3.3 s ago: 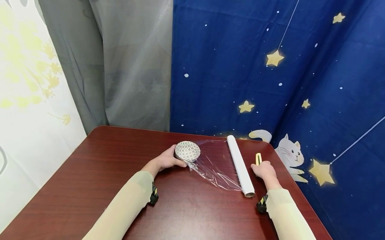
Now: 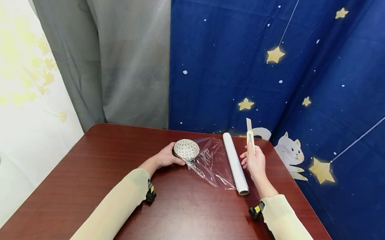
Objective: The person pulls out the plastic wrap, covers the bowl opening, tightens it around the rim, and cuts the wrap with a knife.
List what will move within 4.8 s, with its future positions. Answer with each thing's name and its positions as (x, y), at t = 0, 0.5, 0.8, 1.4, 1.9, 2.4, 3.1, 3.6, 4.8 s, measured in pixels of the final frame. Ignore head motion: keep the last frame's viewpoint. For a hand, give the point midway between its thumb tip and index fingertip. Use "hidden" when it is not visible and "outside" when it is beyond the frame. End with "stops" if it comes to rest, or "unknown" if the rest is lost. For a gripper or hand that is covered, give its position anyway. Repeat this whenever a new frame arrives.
pale yellow utility knife: (250, 143) (248, 145) (245, 147) (235, 150) (230, 148) (228, 148) (228, 148) (226, 149) (219, 146)
left hand: (179, 154) (176, 151) (183, 136) (206, 135) (211, 137) (211, 143) stops
right hand: (245, 145) (242, 148) (239, 147) (229, 149) (227, 149) (224, 150) (224, 149) (222, 150) (217, 155)

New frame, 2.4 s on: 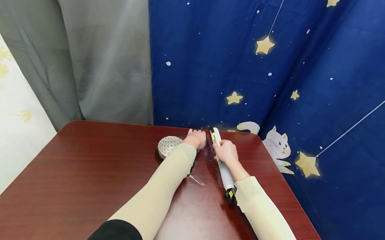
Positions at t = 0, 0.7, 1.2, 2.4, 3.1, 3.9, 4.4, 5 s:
pale yellow utility knife: (216, 145) (216, 145) (214, 146) (207, 144) (213, 145) (209, 145) (212, 146) (212, 145)
right hand: (213, 147) (212, 147) (210, 147) (205, 152) (210, 151) (208, 152) (210, 151) (210, 150)

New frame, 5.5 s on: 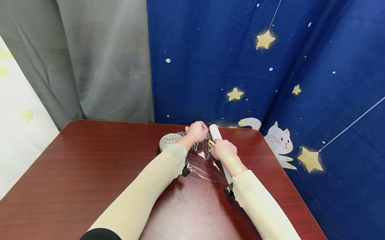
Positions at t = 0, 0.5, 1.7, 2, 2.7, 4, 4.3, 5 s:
pale yellow utility knife: (212, 144) (223, 157) (235, 182) (235, 186) (235, 184) (222, 155) (221, 146) (222, 139)
clear plastic wrap sheet: (203, 159) (203, 157) (202, 155) (201, 154) (199, 156) stops
left hand: (202, 130) (201, 126) (199, 122) (199, 121) (198, 124) (161, 142) (163, 150) (163, 150)
right hand: (212, 149) (222, 162) (239, 189) (240, 192) (238, 190) (221, 161) (219, 152) (215, 136)

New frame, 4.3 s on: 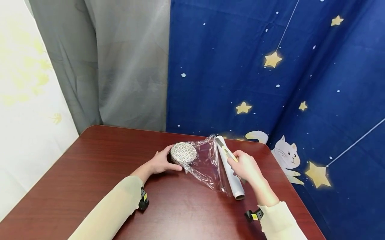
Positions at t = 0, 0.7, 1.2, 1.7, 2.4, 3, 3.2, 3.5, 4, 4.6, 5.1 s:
pale yellow utility knife: (230, 155) (231, 148) (233, 148) (233, 150) (234, 150) (240, 146) (246, 147) (248, 155) (249, 160) stops
right hand: (228, 160) (225, 144) (228, 145) (229, 148) (229, 150) (239, 145) (243, 147) (246, 156) (246, 161) (245, 153) (195, 141)

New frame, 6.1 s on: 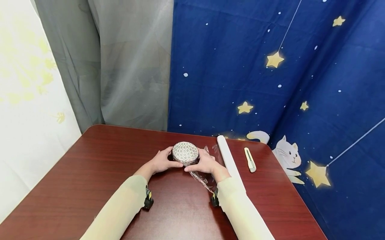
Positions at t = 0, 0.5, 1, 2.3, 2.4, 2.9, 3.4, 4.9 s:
clear plastic wrap sheet: (203, 173) (200, 174) (202, 175) (200, 165) (199, 165) (197, 166) (196, 165) (193, 161)
right hand: (186, 158) (184, 159) (187, 159) (196, 161) (197, 161) (195, 161) (192, 164) (193, 159)

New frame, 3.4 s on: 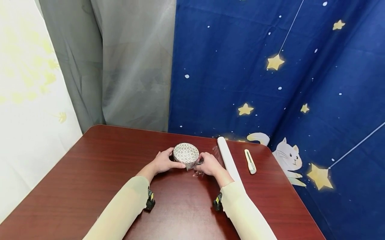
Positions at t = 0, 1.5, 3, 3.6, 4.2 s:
clear plastic wrap sheet: (196, 167) (193, 163) (192, 161) (189, 159) (188, 159)

